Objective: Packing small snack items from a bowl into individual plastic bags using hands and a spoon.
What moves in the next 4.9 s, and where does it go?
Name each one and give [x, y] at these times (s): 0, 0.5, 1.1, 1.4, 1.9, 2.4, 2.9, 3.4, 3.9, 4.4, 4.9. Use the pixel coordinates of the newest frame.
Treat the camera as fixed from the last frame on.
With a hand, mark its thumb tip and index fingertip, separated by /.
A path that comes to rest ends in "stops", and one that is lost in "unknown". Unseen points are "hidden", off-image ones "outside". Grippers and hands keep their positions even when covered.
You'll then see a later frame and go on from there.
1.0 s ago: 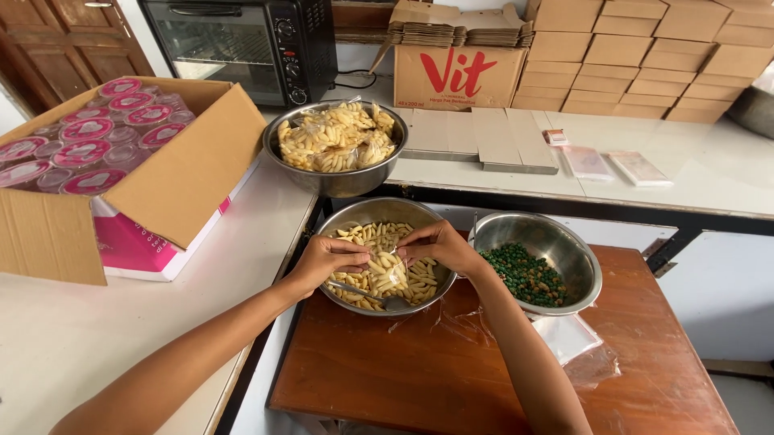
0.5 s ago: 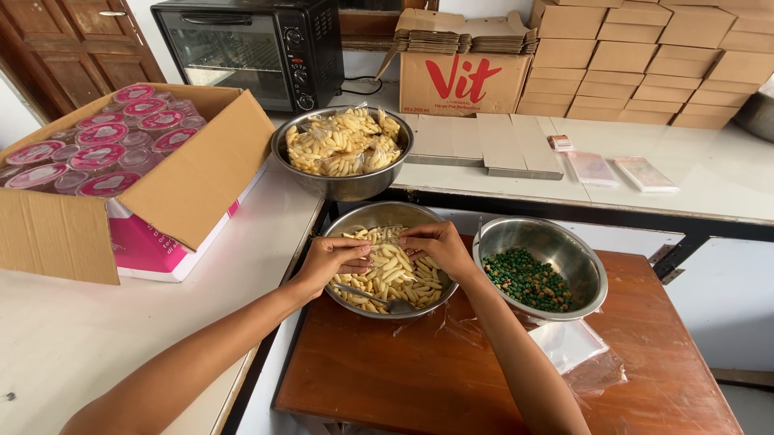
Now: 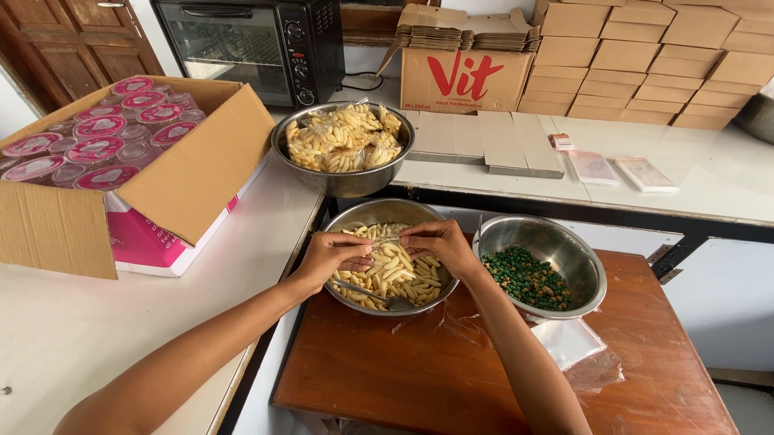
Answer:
clear plastic bag filled with yellow snacks: [388, 260] [390, 258] [398, 259] [398, 262] [402, 264] [394, 255] [390, 246] [345, 157] hidden hidden hidden
left hand: [371, 250]/[372, 239] [372, 249]/[372, 237] [375, 250]/[378, 241] [375, 257]/[382, 250] [375, 260]/[385, 267] [390, 258]/[382, 242] [378, 250]/[377, 238] [345, 247]/[359, 225] [350, 245]/[364, 232] [355, 240]/[364, 235] [357, 242]/[367, 235]
right hand: [402, 239]/[399, 230] [403, 241]/[401, 231] [412, 235]/[405, 228] [410, 237]/[407, 237] [419, 238]/[403, 244] [402, 247]/[403, 227] [401, 246]/[395, 235] [355, 175]/[354, 159] [601, 371]/[589, 371] [590, 361]/[587, 357] [601, 359]/[594, 355]

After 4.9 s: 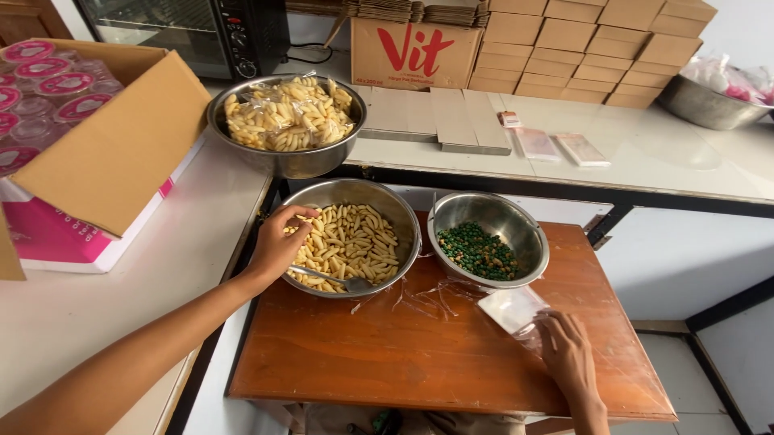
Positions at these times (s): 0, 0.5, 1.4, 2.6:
empty clear plastic bag: [520, 315] [472, 294] [300, 198] [299, 202]
metal spoon: [335, 279] [335, 279] [303, 274] [365, 262]
left hand: [308, 226]/[318, 219] [331, 240]/[336, 236] [290, 202]/[295, 197] [304, 211]/[305, 204]
right hand: [543, 324]/[537, 321] [505, 292]/[497, 283] [294, 280]/[293, 270] [382, 239]/[376, 242]

